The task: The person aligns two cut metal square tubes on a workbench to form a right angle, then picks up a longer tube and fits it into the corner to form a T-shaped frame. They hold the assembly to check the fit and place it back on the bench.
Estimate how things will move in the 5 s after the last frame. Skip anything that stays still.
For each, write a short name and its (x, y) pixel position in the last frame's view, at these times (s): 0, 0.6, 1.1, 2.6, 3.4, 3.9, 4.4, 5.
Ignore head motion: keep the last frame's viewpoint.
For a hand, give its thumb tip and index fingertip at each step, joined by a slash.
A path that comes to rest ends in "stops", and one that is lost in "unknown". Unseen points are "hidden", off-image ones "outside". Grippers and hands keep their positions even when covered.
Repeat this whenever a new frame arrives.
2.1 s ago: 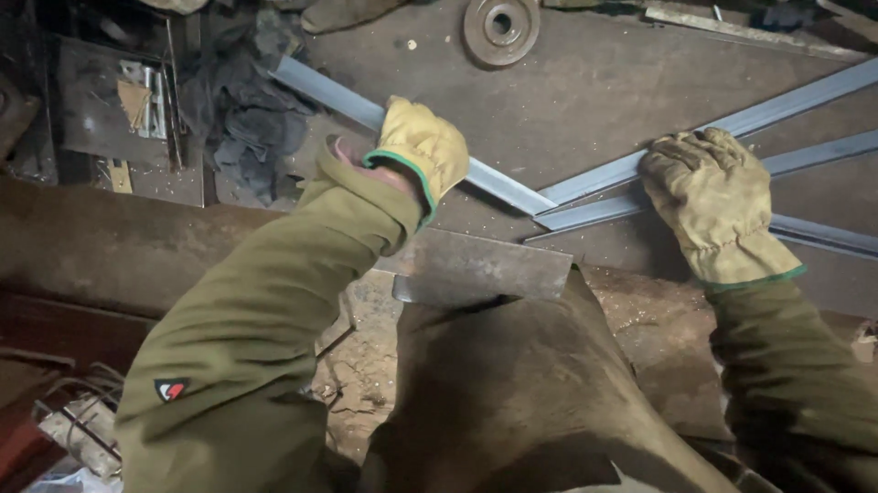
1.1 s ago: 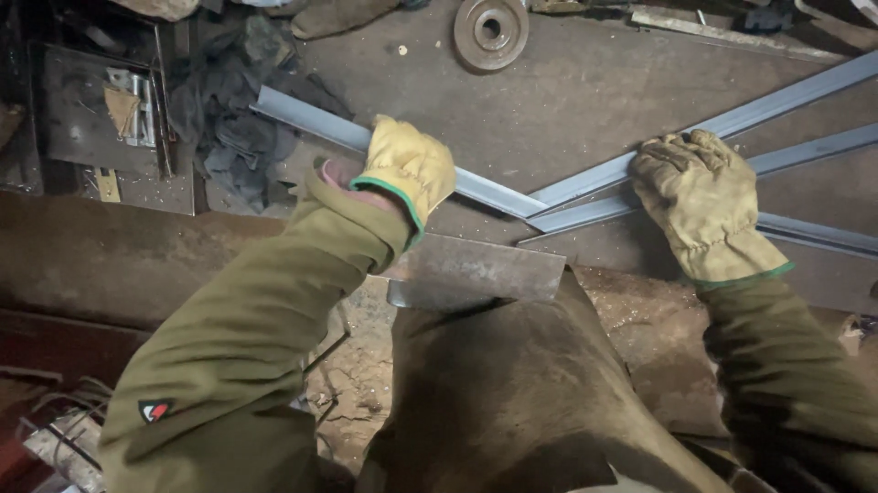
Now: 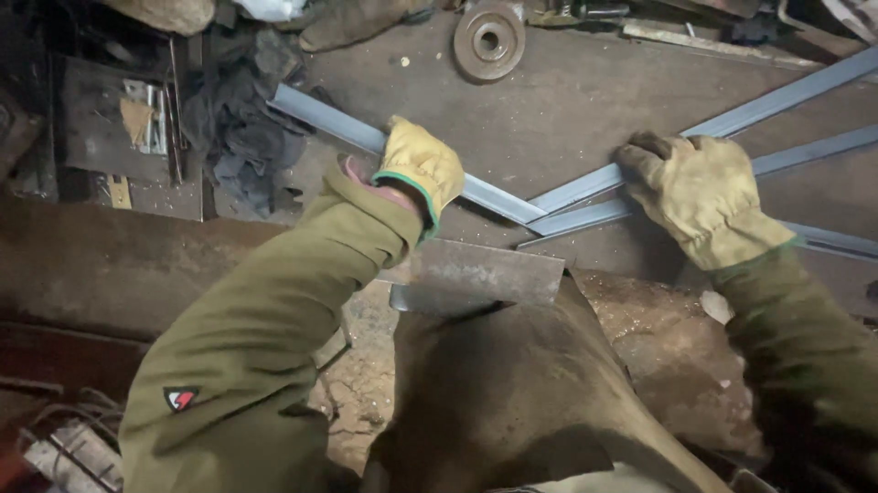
short mitered steel bar: (407, 156) (409, 245) (422, 288) (626, 401) (503, 290) (557, 324) (567, 353) (565, 385)
long square-ended steel bar: (752, 112) (784, 122) (806, 187) outside outside outside outside outside
left hand: (443, 172)/(431, 171) (427, 269)/(403, 243) (439, 304)/(440, 269) (635, 430)/(639, 403) (559, 269)/(550, 263) (575, 352)/(557, 347) (567, 388)/(581, 363) (543, 414)/(574, 402)
right hand: (632, 191)/(623, 152) (650, 205)/(642, 175) (710, 221)/(725, 221) outside outside outside/(590, 480) outside/(587, 488) outside

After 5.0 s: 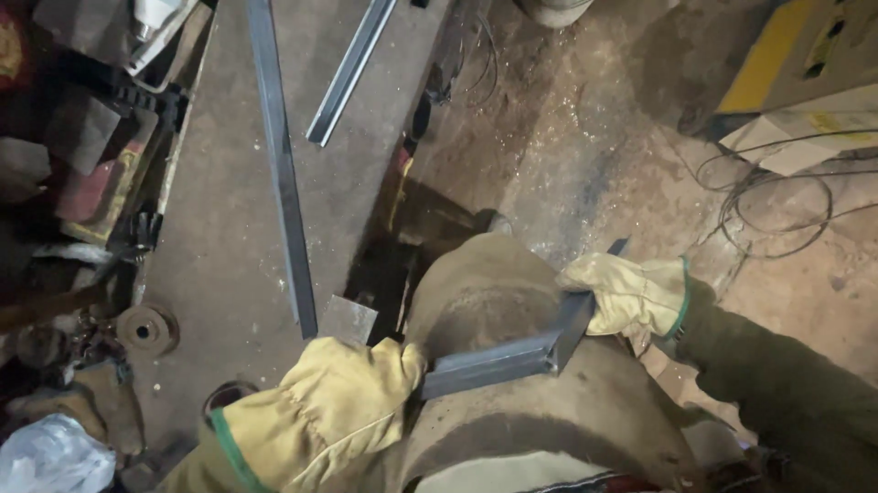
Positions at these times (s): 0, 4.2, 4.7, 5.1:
long square-ended steel bar: (590, 292) (679, 184) (661, 175) (624, 185)
right hand: (573, 319)/(568, 298) (574, 251)/(573, 244) (577, 245)/(574, 239) (579, 242)/(576, 235)

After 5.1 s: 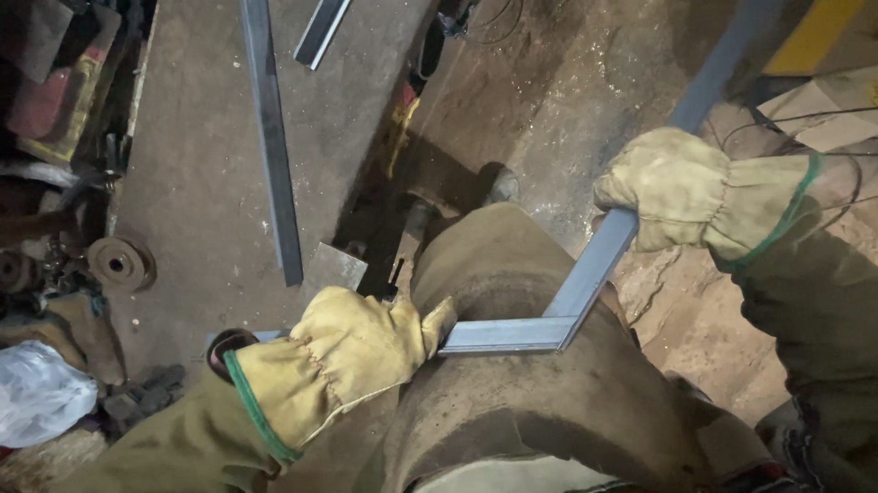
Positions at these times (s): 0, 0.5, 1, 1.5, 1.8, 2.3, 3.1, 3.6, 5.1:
long square-ended steel bar: (668, 157) (663, 155) (652, 173) (657, 164) (682, 144) (712, 138) (724, 137) (723, 137) (694, 139)
left hand: (300, 394)/(319, 371) (315, 329)/(335, 306) (328, 274)/(351, 252) (329, 260)/(356, 235) (365, 320)/(408, 282) (386, 329)/(434, 292) (392, 324)/(439, 289) (394, 325)/(437, 289) (388, 309)/(441, 263)
right hand: (608, 217)/(606, 209) (617, 234)/(614, 226) (618, 250)/(611, 227) (622, 244)/(617, 220) (623, 238)/(618, 216) (625, 217)/(622, 202) (618, 224)/(618, 212) (617, 226)/(617, 216) (614, 235)/(617, 227)

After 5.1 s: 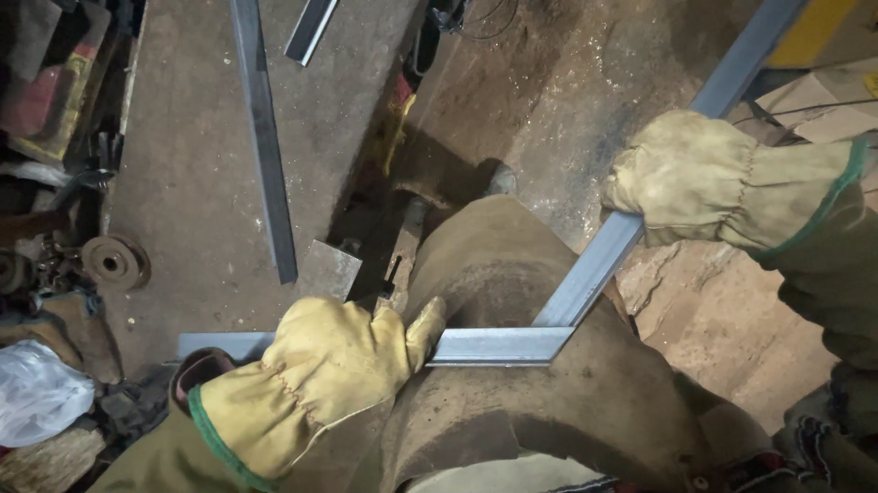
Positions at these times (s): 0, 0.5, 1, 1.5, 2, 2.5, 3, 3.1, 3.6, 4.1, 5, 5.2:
short mitered steel bar: (373, 348) (371, 346) (389, 331) (397, 324) (387, 335) (363, 349) (361, 342) (369, 336) (338, 362) (291, 413) (365, 434) (279, 407)
long square-ended steel bar: (689, 144) (687, 142) (665, 137) (649, 148) (647, 151) (672, 142) (704, 128) (704, 114) (647, 69) (385, 73) (233, 115) (226, 137)
left hand: (384, 322)/(437, 275) (347, 444)/(394, 403) unknown
right hand: (610, 239)/(613, 232) (629, 226)/(635, 217) (635, 226)/(642, 216) (633, 228)/(622, 213) (629, 229)/(623, 213) (625, 213)/(616, 201) (609, 160)/(612, 154) (603, 142)/(606, 138) (428, 114)/(437, 109) (262, 200)/(281, 187) (292, 195)/(292, 183) (303, 214)/(268, 202)

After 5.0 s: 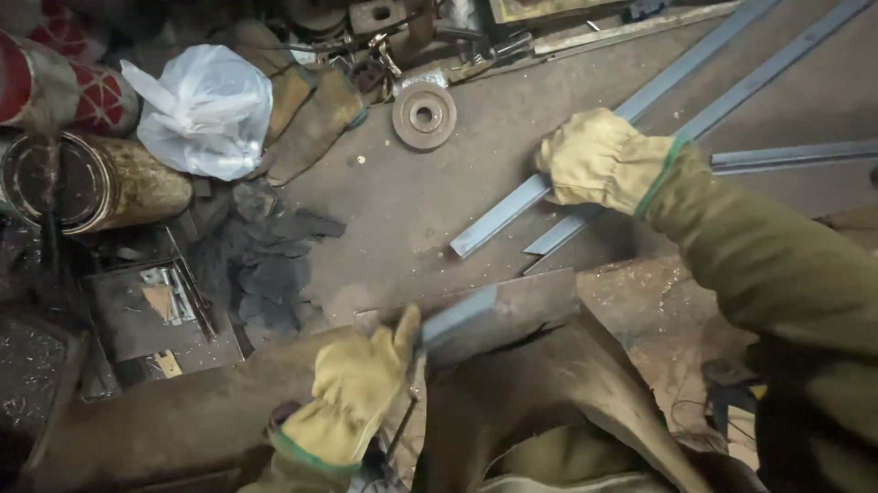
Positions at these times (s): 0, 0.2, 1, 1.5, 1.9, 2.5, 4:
short mitered steel bar: (394, 349) (385, 262) (396, 231) (359, 251) stops
long square-ended steel bar: (631, 111) (622, 120) (752, 168) (733, 226) (735, 265) (775, 220) (763, 278)
long mitered steel bar: (707, 120) (707, 120) (707, 120) (631, 136) (651, 132) (683, 158) (741, 261)
left hand: (392, 344)/(403, 297) (396, 263)/(389, 229) (423, 241)/(386, 196) (495, 276)/(464, 258) (489, 265)/(463, 253) (517, 296)/(483, 305) (536, 311)/(523, 293)
right hand: (560, 176)/(572, 174) (558, 201)/(559, 165) (596, 228)/(600, 207) (612, 262)/(619, 258) (613, 277)/(629, 272) (615, 273)/(617, 224) (712, 276)/(690, 241)

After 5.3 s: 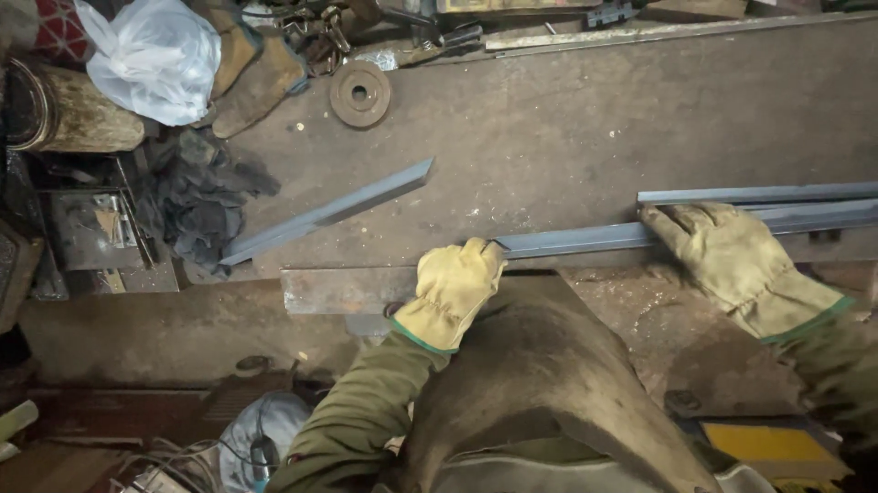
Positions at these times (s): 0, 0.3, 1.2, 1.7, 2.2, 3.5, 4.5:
long square-ended steel bar: (707, 223) (707, 223) (694, 200) (694, 189) (685, 194) (662, 176) (629, 197)
long mitered steel bar: (707, 231) (703, 230) (697, 211) (702, 202) (698, 206) (682, 193) (654, 210)
left hand: (501, 262)/(494, 256) (501, 262)/(489, 250) (480, 225)/(474, 225) (477, 225)/(473, 220) (535, 244)/(546, 246) (518, 232)/(524, 229) (514, 237)/(524, 219)
right hand: (661, 260)/(649, 206) (687, 217)/(660, 204) (659, 250)/(644, 214) (618, 234)/(617, 190) (614, 232)/(617, 193) (589, 208)/(569, 176) (591, 219)/(584, 204)

